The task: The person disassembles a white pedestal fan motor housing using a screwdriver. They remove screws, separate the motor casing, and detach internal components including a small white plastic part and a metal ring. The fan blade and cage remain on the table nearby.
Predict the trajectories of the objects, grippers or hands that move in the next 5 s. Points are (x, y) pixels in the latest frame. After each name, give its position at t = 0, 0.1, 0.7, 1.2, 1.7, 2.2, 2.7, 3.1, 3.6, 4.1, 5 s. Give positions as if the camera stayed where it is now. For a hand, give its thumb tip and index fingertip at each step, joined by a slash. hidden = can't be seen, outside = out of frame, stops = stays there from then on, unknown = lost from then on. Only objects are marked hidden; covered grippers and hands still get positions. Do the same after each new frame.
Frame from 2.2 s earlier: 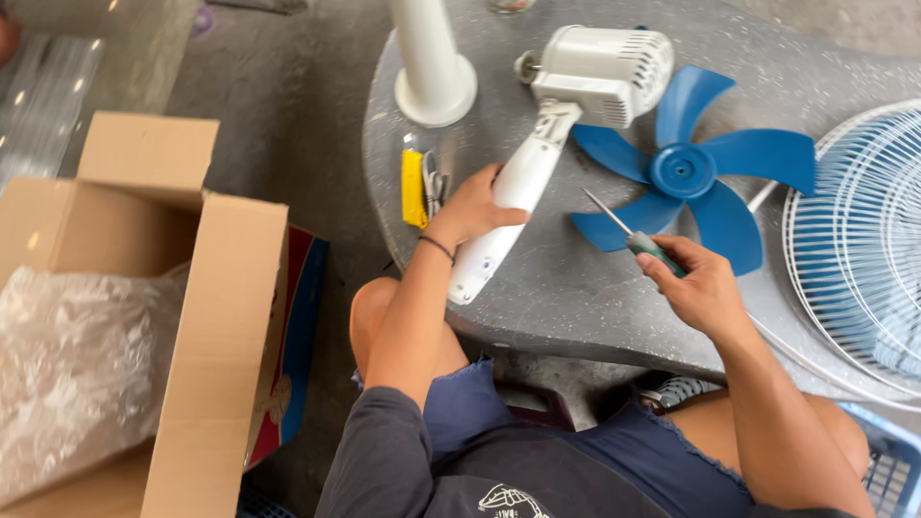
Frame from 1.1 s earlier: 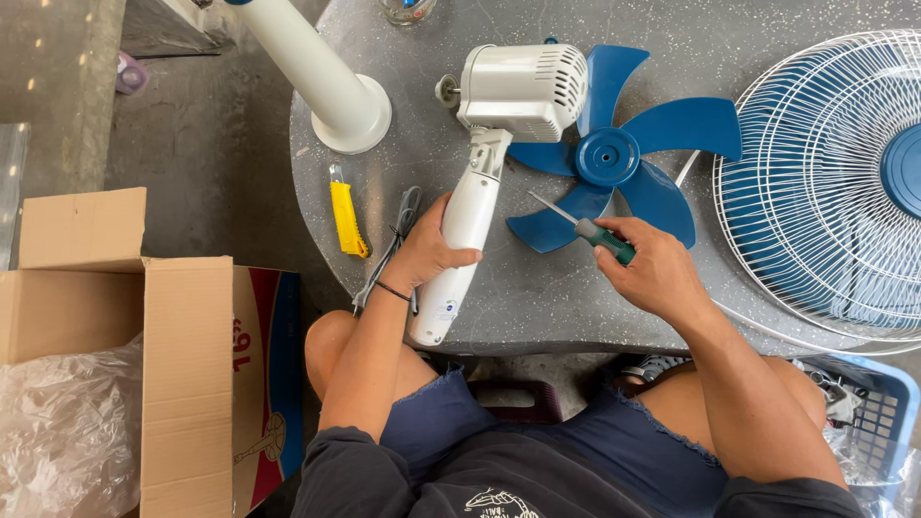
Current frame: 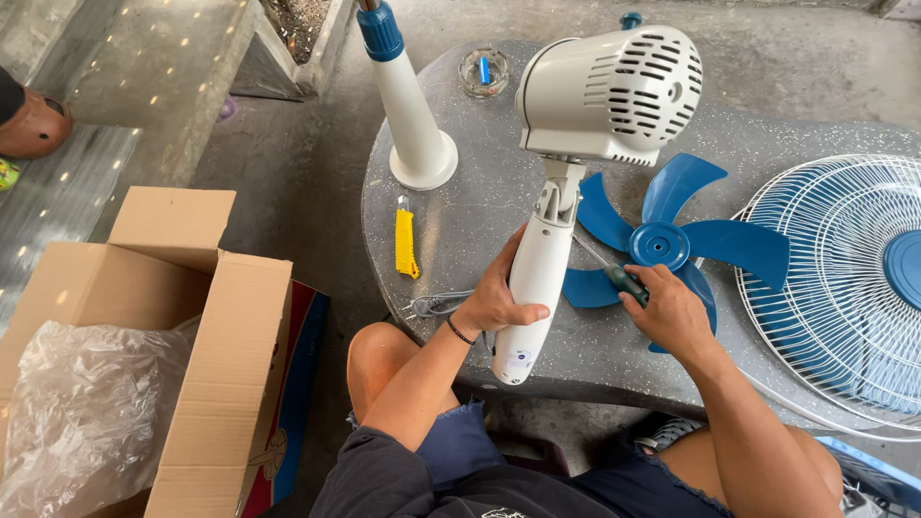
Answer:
white fan motor housing with neck and cord: (573, 155) (568, 155) (605, 156) (615, 159) (603, 150) (597, 146) (621, 166) (628, 168) (614, 163) (583, 169) (586, 161)
green-handled screwdriver: (614, 273) (612, 273) (609, 277) (602, 278) (576, 306) (435, 379) stops
left hand: (543, 312)/(536, 222) (539, 310)/(534, 222) (566, 302)/(531, 222) (573, 296)/(535, 229) (576, 293)/(532, 227) (567, 293)/(525, 225) (568, 295)/(530, 223) (573, 293)/(535, 224) (568, 281)/(523, 225) (558, 268)/(558, 213) (587, 261)/(564, 217)
right hand: (618, 295)/(624, 264) (619, 295)/(627, 264) (620, 297)/(635, 268) (613, 287)/(630, 264) (560, 333)/(573, 306) (657, 234)/(740, 144) (646, 170)/(749, 98) (664, 187)/(771, 120) (627, 188)/(727, 87) (601, 218)/(674, 82) (588, 227)/(597, 225)

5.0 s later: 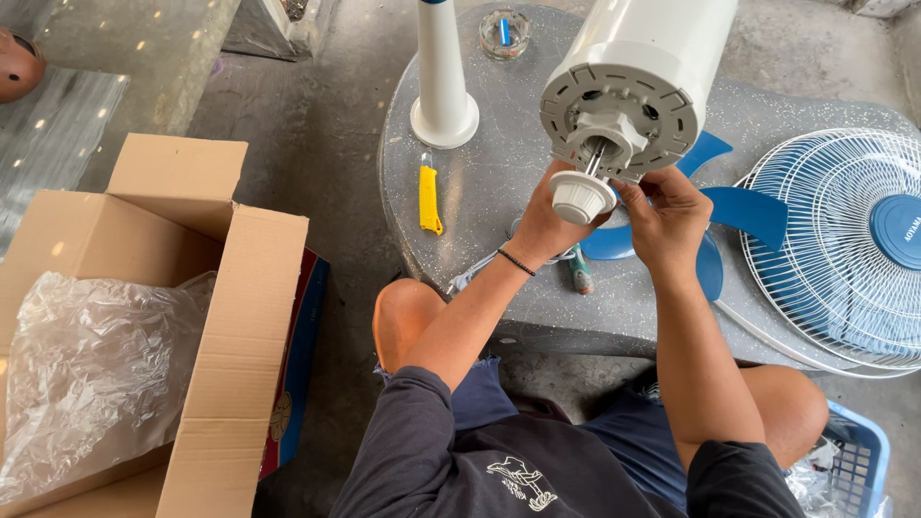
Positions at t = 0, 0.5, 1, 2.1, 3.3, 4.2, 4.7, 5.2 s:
white fan motor housing with neck and cord: (622, 115) (646, 111) (645, 94) (616, 115) (604, 94) (563, 143) (556, 150) (562, 155)
green-handled screwdriver: (577, 262) (577, 262) (577, 262) (664, 248) (717, 234) (649, 183) (648, 161) (648, 130)
left hand: (614, 215)/(594, 171) (622, 218)/(605, 157) (620, 194)/(582, 131) (605, 209)/(581, 157) (589, 217)/(624, 136) (576, 251)/(574, 167) (579, 240)/(576, 190) (585, 234)/(575, 188)
right hand: (618, 181)/(627, 179) (635, 170)/(650, 170) (620, 214)/(623, 198) (706, 276)/(697, 263) (710, 283)/(702, 253) (693, 266)/(710, 235) (673, 257)/(692, 234) (684, 244)/(696, 209)

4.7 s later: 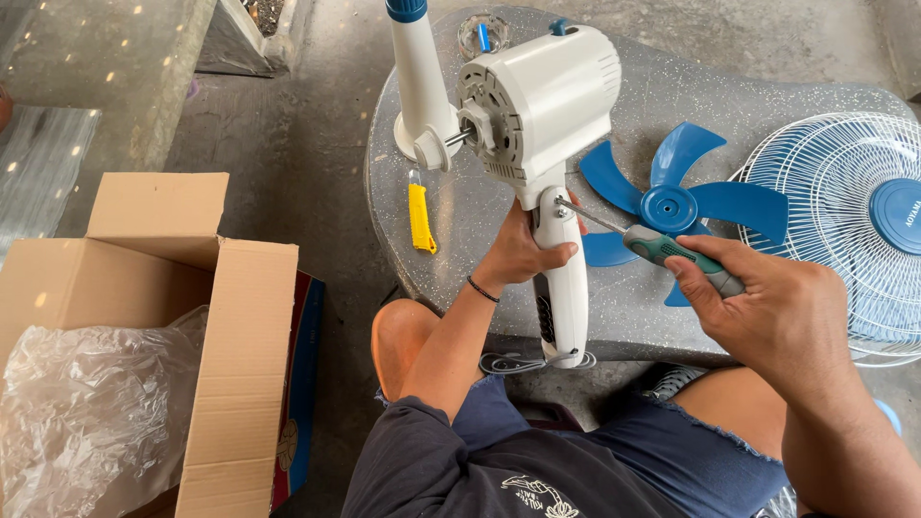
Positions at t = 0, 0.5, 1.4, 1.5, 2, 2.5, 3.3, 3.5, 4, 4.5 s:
white fan motor housing with neck and cord: (544, 158) (550, 163) (566, 172) (568, 172) (569, 173) (571, 175) (572, 177) (574, 181) (577, 176) (581, 174)
green-handled screwdriver: (645, 240) (653, 227) (670, 248) (666, 249) (669, 252) (668, 250) (662, 261) stops
right hand: (672, 267)/(690, 241) (683, 256)/(693, 219) (701, 272)/(700, 249) (697, 273)/(695, 250) (700, 273)/(696, 253) (701, 273)/(699, 256) (694, 285)/(683, 266) (685, 288)/(683, 256) (691, 274)/(686, 273) (708, 274)/(690, 260)

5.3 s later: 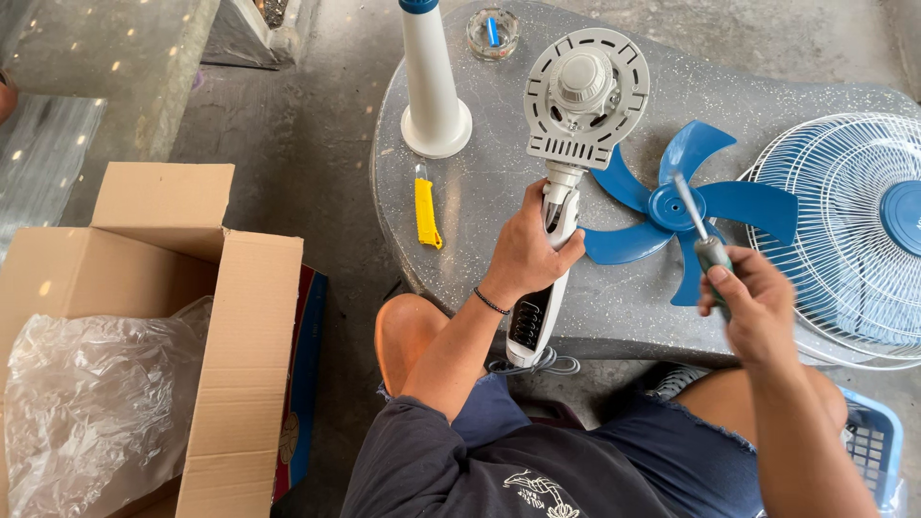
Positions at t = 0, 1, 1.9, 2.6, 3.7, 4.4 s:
white fan motor housing with neck and cord: (573, 158) (621, 190) (559, 160) (542, 151) (516, 143) (527, 142)
green-handled screwdriver: (708, 248) (822, 171) (666, 250) (640, 265) (639, 251) (632, 252)
left hand: (582, 235)/(556, 184) (600, 282)/(602, 237) (576, 249)/(575, 225) (568, 235)/(561, 210) (560, 230)/(552, 208) (563, 226)/(551, 211)
right hand: (715, 271)/(711, 256) (698, 190)/(724, 193) (662, 271)/(674, 254) (662, 290)/(661, 256) (664, 296)/(691, 250) (672, 282)/(651, 236)

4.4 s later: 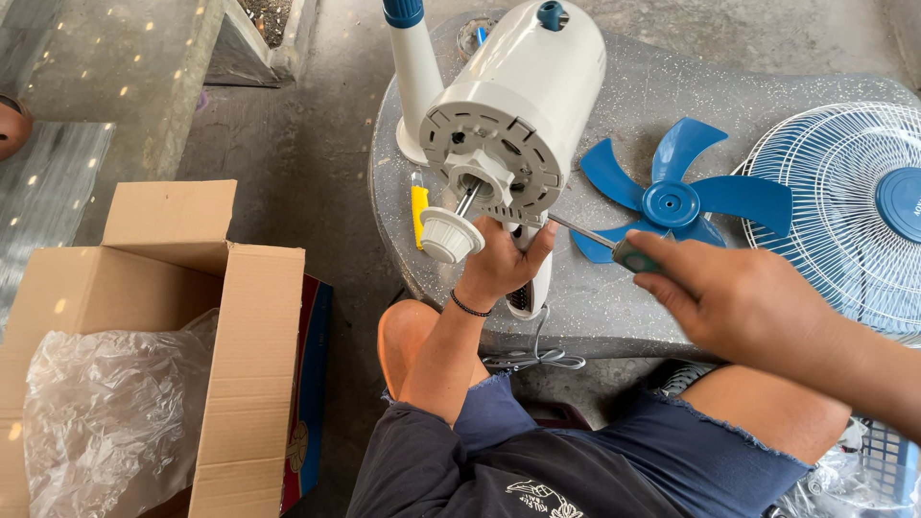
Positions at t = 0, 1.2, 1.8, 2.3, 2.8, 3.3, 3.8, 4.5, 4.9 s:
white fan motor housing with neck and cord: (515, 147) (509, 141) (508, 139) (502, 135) (506, 136) (509, 139) (510, 133) (503, 159) (556, 176)
green-handled screwdriver: (623, 252) (632, 220) (634, 227) (626, 222) (626, 222) (634, 229) (622, 220) (641, 233) (608, 270)
left hand: (554, 228)/(542, 214) (553, 224)/(539, 208) (555, 223)/(540, 204) (546, 220)/(534, 196) (550, 221)/(531, 198) (553, 226)/(542, 211) (553, 218)/(535, 210) (528, 236)/(529, 175) (554, 273)/(577, 204)
right hand: (664, 280)/(641, 235) (666, 246)/(662, 208) (671, 251)/(616, 235) (658, 237)/(607, 215) (663, 258)/(615, 217) (639, 252)/(620, 218) (631, 263)/(606, 220) (638, 246)/(650, 216) (696, 162)/(702, 84)

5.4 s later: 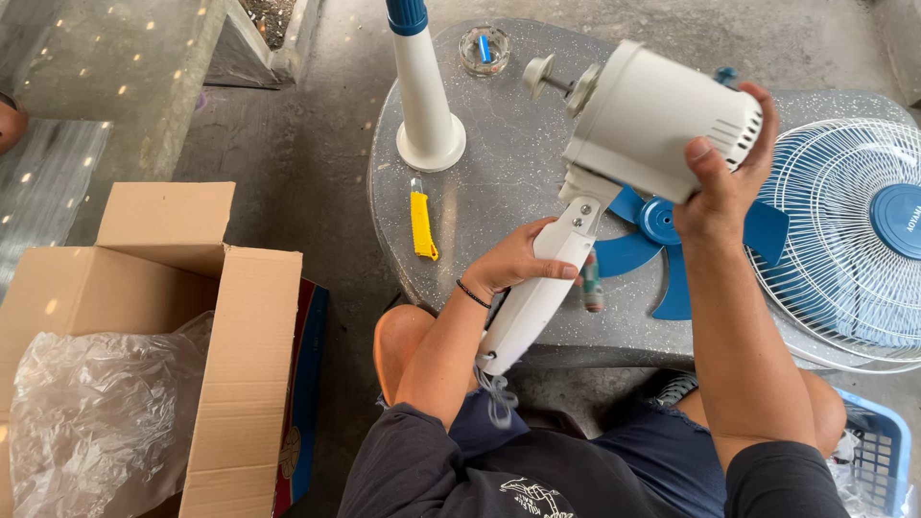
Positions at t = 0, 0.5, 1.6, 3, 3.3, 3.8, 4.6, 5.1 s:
white fan motor housing with neck and cord: (619, 173) (636, 173) (547, 135) (471, 123) (484, 134) (472, 140) (459, 132) (472, 126)
green-handled screwdriver: (590, 273) (590, 273) (572, 264) (592, 238) (584, 243) (586, 250) (577, 239) (590, 235)
left hand: (573, 274)/(587, 232) (590, 278)/(590, 237) (560, 256)/(544, 191) (519, 207)/(473, 183) (518, 214)/(481, 187) (513, 207)/(494, 200) (514, 185)/(491, 173) (516, 188)/(496, 176)
right hand: (694, 146)/(745, 88) (738, 166)/(785, 104) (552, 252)/(552, 225) (649, 256)/(648, 242) (640, 254)/(640, 245) (635, 260)/(635, 251) (631, 238)/(619, 238) (631, 229)/(618, 233)

